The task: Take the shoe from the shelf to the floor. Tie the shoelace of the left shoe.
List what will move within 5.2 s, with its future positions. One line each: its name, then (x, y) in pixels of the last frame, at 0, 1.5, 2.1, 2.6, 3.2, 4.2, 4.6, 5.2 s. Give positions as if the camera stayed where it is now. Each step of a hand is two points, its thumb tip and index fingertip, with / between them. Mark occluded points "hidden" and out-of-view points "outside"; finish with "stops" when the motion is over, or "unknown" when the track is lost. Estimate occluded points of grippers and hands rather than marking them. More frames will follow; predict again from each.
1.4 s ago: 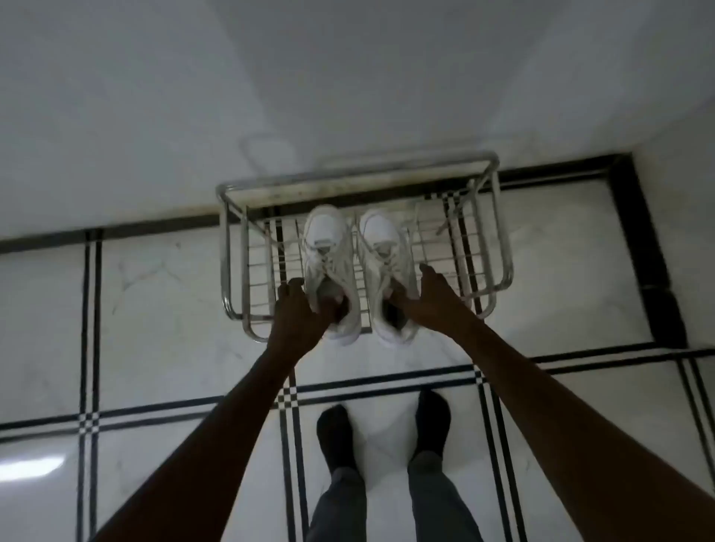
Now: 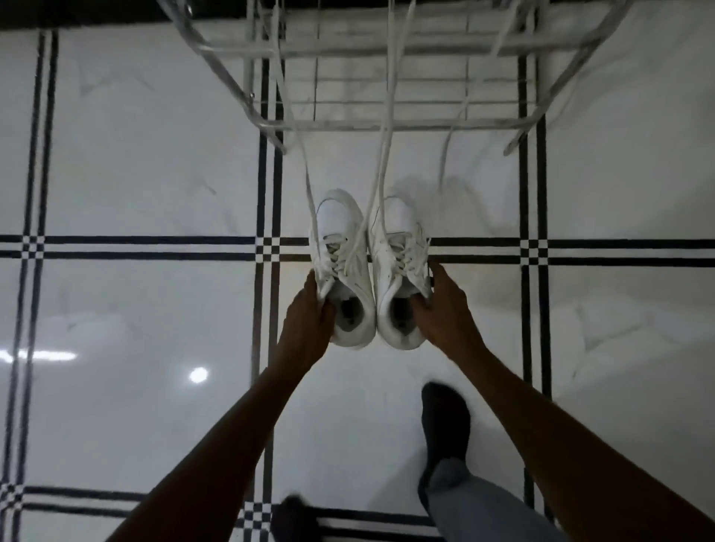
white sneaker: (342, 268) (343, 307) (337, 310) (332, 318) (336, 313) (344, 302) (343, 303) (337, 307)
white sneaker: (400, 272) (324, 428) stops
left hand: (331, 299)/(322, 277) (329, 290)/(323, 292) (322, 282)/(327, 291) (317, 277)/(327, 293) (313, 276)/(310, 279) (325, 292)/(331, 282) (322, 297)/(324, 297) (314, 303)/(319, 295)
right hand: (414, 293)/(424, 260) (348, 284)/(346, 287) (346, 284)/(344, 280) (325, 298)/(334, 304) (340, 274)/(339, 271) (364, 290)/(357, 285) (362, 290)/(364, 290) (359, 297)/(350, 295)

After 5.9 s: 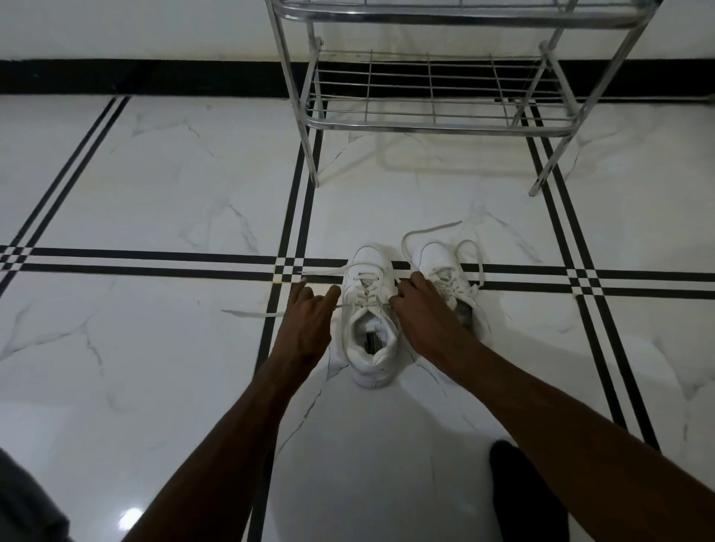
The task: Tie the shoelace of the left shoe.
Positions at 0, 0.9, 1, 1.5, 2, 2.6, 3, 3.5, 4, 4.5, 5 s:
left hand: (306, 330)/(329, 295) (335, 268)/(346, 281) (337, 266)/(349, 279) (355, 270)/(364, 260) (363, 273)/(355, 246) (359, 275)/(346, 259) (360, 278)/(345, 259) (357, 277)/(367, 268) (331, 291)/(328, 289) (326, 294)/(328, 296) (302, 309)/(312, 303)
right hand: (418, 330)/(412, 325) (392, 240)/(389, 257) (387, 250)/(378, 257) (372, 271)/(378, 264) (363, 259)/(362, 265) (365, 270)/(363, 262) (368, 277)/(365, 275) (373, 273)/(373, 270) (413, 289)/(426, 292) (417, 286)/(418, 285) (422, 292)/(419, 292)

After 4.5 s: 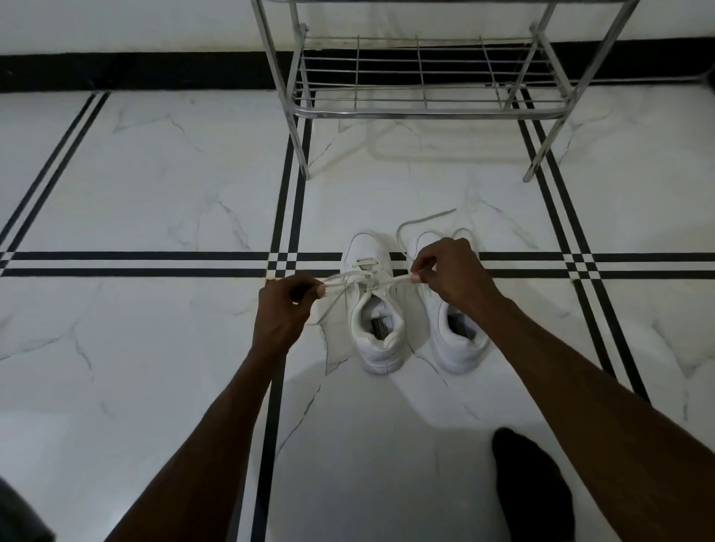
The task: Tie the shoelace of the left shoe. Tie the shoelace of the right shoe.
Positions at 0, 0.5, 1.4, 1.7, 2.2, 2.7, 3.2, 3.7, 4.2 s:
white sneaker: (373, 304) (374, 304) (370, 303) (369, 302) (370, 304) (369, 305) (354, 305) (365, 291) (365, 291)
white sneaker: (450, 312) (450, 312) (450, 312) (450, 312) (450, 312) (450, 312) (450, 312) (483, 291) (496, 298)
left hand: (321, 288)/(323, 290) (297, 305)/(307, 298) (286, 312)/(301, 304) (315, 297)/(316, 287) (340, 301)/(342, 291) (312, 314)/(329, 311) (329, 277)/(342, 287) (397, 256)/(394, 278) (451, 280)/(442, 276)
right hand: (414, 277)/(415, 275) (419, 283)/(416, 282) (431, 275)/(427, 278) (416, 283)/(395, 253) (395, 291)/(393, 292) (411, 296)/(408, 303) (383, 301)/(387, 304) (433, 251)/(429, 258) (453, 272)/(460, 277)

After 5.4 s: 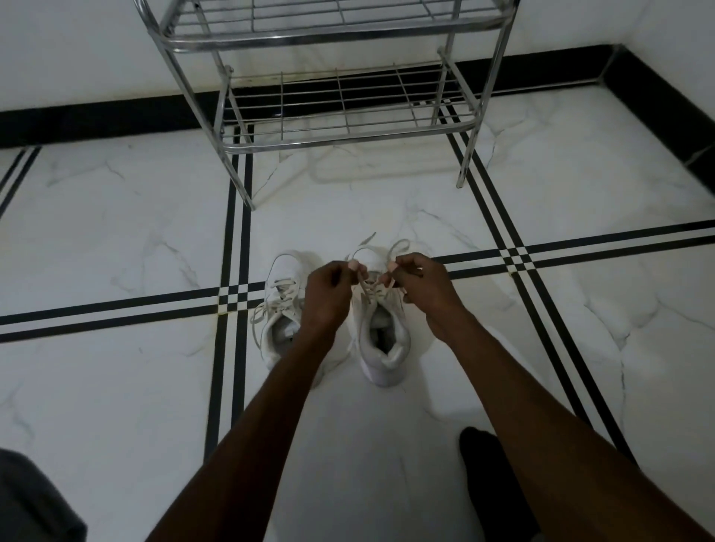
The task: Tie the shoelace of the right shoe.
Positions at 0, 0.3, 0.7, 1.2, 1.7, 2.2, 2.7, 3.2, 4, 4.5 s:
left hand: (357, 259)/(367, 275) (366, 243)/(373, 257) (365, 261)/(369, 271) (317, 240)/(330, 266) (279, 279)/(266, 280) (344, 295)/(358, 282) (338, 303)/(349, 301) (337, 306)/(342, 307) (340, 315)/(352, 309) (346, 254)/(363, 273)
right hand: (391, 265)/(390, 266) (362, 286)/(363, 296) (385, 266)/(381, 262) (406, 230)/(388, 254) (439, 271)/(438, 294) (396, 285)/(387, 290) (406, 302)/(395, 293) (395, 299)/(393, 298) (406, 304)/(407, 308) (413, 249)/(402, 256)

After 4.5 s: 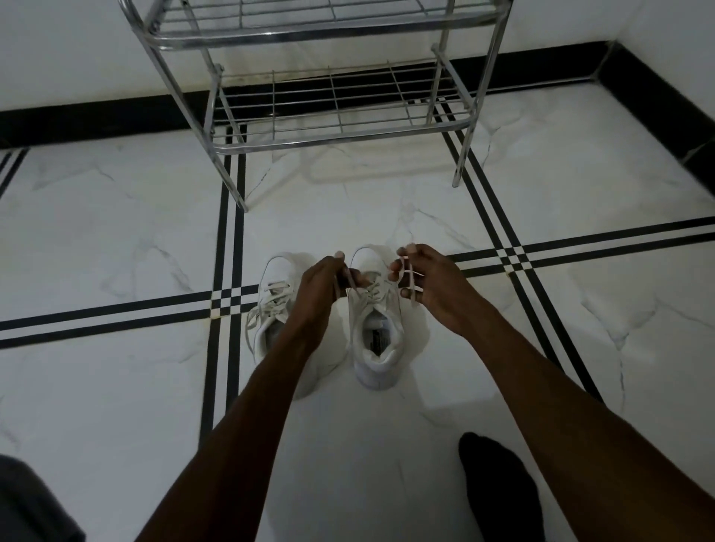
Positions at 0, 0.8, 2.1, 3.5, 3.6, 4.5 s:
left hand: (340, 255)/(357, 275) (358, 276)/(362, 254) (360, 271)/(350, 252) (313, 319)/(324, 312) (319, 310)/(328, 305) (323, 329)/(341, 319)
right hand: (409, 250)/(397, 257) (375, 274)/(367, 271) (379, 278)/(380, 273) (423, 299)/(438, 304) (421, 298)/(431, 300) (415, 304)/(405, 299)

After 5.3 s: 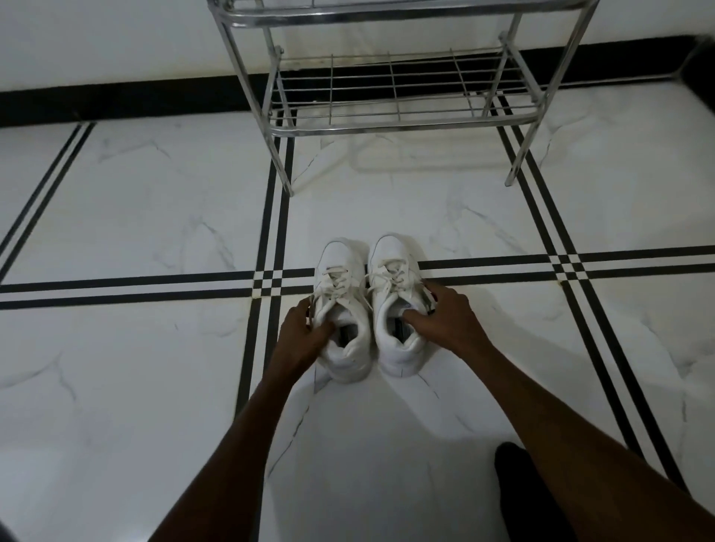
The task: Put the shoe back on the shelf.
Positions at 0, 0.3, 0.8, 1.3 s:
white sneaker: (342, 311) (354, 280) outside outside
white sneaker: (398, 305) (408, 280) (541, 5) outside
left hand: (336, 322)/(334, 306) (337, 295)/(336, 280) (368, 50)/(357, 32) outside
right hand: (404, 311)/(413, 291) (420, 291)/(425, 276) (578, 19)/outside outside

